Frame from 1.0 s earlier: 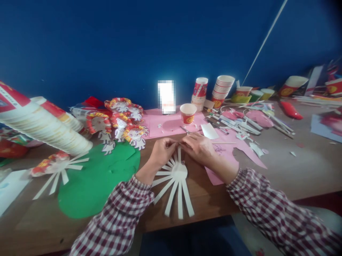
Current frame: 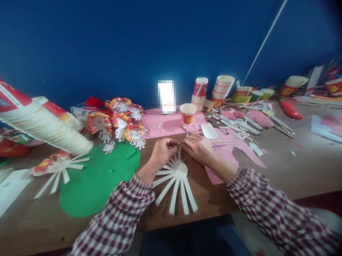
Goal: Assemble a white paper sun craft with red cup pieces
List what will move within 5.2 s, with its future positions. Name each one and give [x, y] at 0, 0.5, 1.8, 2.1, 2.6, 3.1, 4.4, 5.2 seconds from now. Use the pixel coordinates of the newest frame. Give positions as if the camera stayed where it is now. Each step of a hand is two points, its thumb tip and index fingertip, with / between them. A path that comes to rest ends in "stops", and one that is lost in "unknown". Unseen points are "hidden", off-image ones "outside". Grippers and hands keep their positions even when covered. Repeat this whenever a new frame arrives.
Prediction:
left hand: [178, 148]/[179, 144] [179, 148]/[179, 143] [180, 144]/[179, 149] [179, 145]/[180, 147] [180, 145]/[181, 148] [179, 143]/[176, 151] [177, 145]/[180, 142] [177, 144]/[178, 151]

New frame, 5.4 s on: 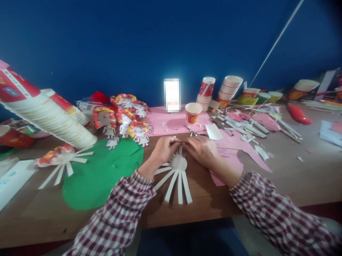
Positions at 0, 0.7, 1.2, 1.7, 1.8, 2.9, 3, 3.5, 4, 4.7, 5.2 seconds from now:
white paper sun cut from a cup: [180, 164] [180, 163] [182, 162] [181, 162] [181, 162] [181, 160] stops
left hand: [180, 143]/[183, 146] [181, 146]/[181, 140] [182, 143]/[185, 143] [179, 144]/[181, 145] stops

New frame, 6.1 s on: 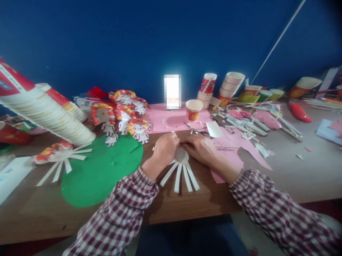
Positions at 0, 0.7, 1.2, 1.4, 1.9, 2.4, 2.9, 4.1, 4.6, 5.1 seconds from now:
left hand: [179, 143]/[178, 146] [178, 146]/[179, 146] [179, 147]/[181, 146] [180, 144]/[182, 140] [179, 146]/[182, 145] [181, 147]/[183, 147] [181, 146]/[181, 147] stops
right hand: [185, 144]/[182, 143] [185, 145]/[182, 144] [185, 146]/[185, 148] [185, 145]/[183, 146] [184, 145]/[186, 147] [184, 145]/[185, 147] [184, 145]/[183, 146] [183, 152]/[181, 151] [184, 147]/[181, 146] [185, 146]/[182, 146]

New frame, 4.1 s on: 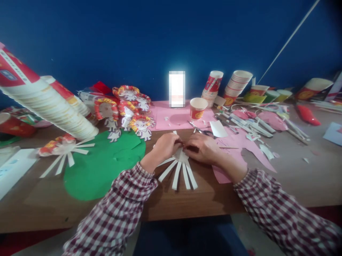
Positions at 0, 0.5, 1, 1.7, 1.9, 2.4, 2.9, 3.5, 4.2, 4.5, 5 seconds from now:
right hand: [186, 150]/[184, 149] [187, 145]/[184, 144] [187, 145]/[185, 144] [187, 143]/[184, 142] [187, 143]/[184, 142] [186, 145]/[184, 143] [186, 145]/[183, 144] [187, 145]/[184, 145] [187, 144]/[187, 145] [188, 144]/[185, 144] [188, 144]/[184, 144]

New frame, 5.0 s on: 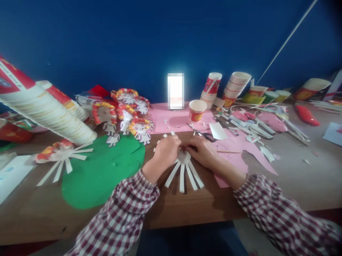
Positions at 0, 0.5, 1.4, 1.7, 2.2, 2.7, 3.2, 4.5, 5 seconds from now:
thin wooden stick: [220, 151] [220, 148] [219, 149] [219, 149] [219, 148] [220, 148] [221, 148] [229, 150] [227, 151]
left hand: [179, 146]/[180, 149] [179, 146]/[179, 150] [180, 146]/[178, 150] [179, 146]/[178, 151] [178, 147]/[179, 150] [178, 147]/[181, 149] [180, 146]/[180, 151] [180, 154]/[179, 150] [180, 154]/[180, 152]

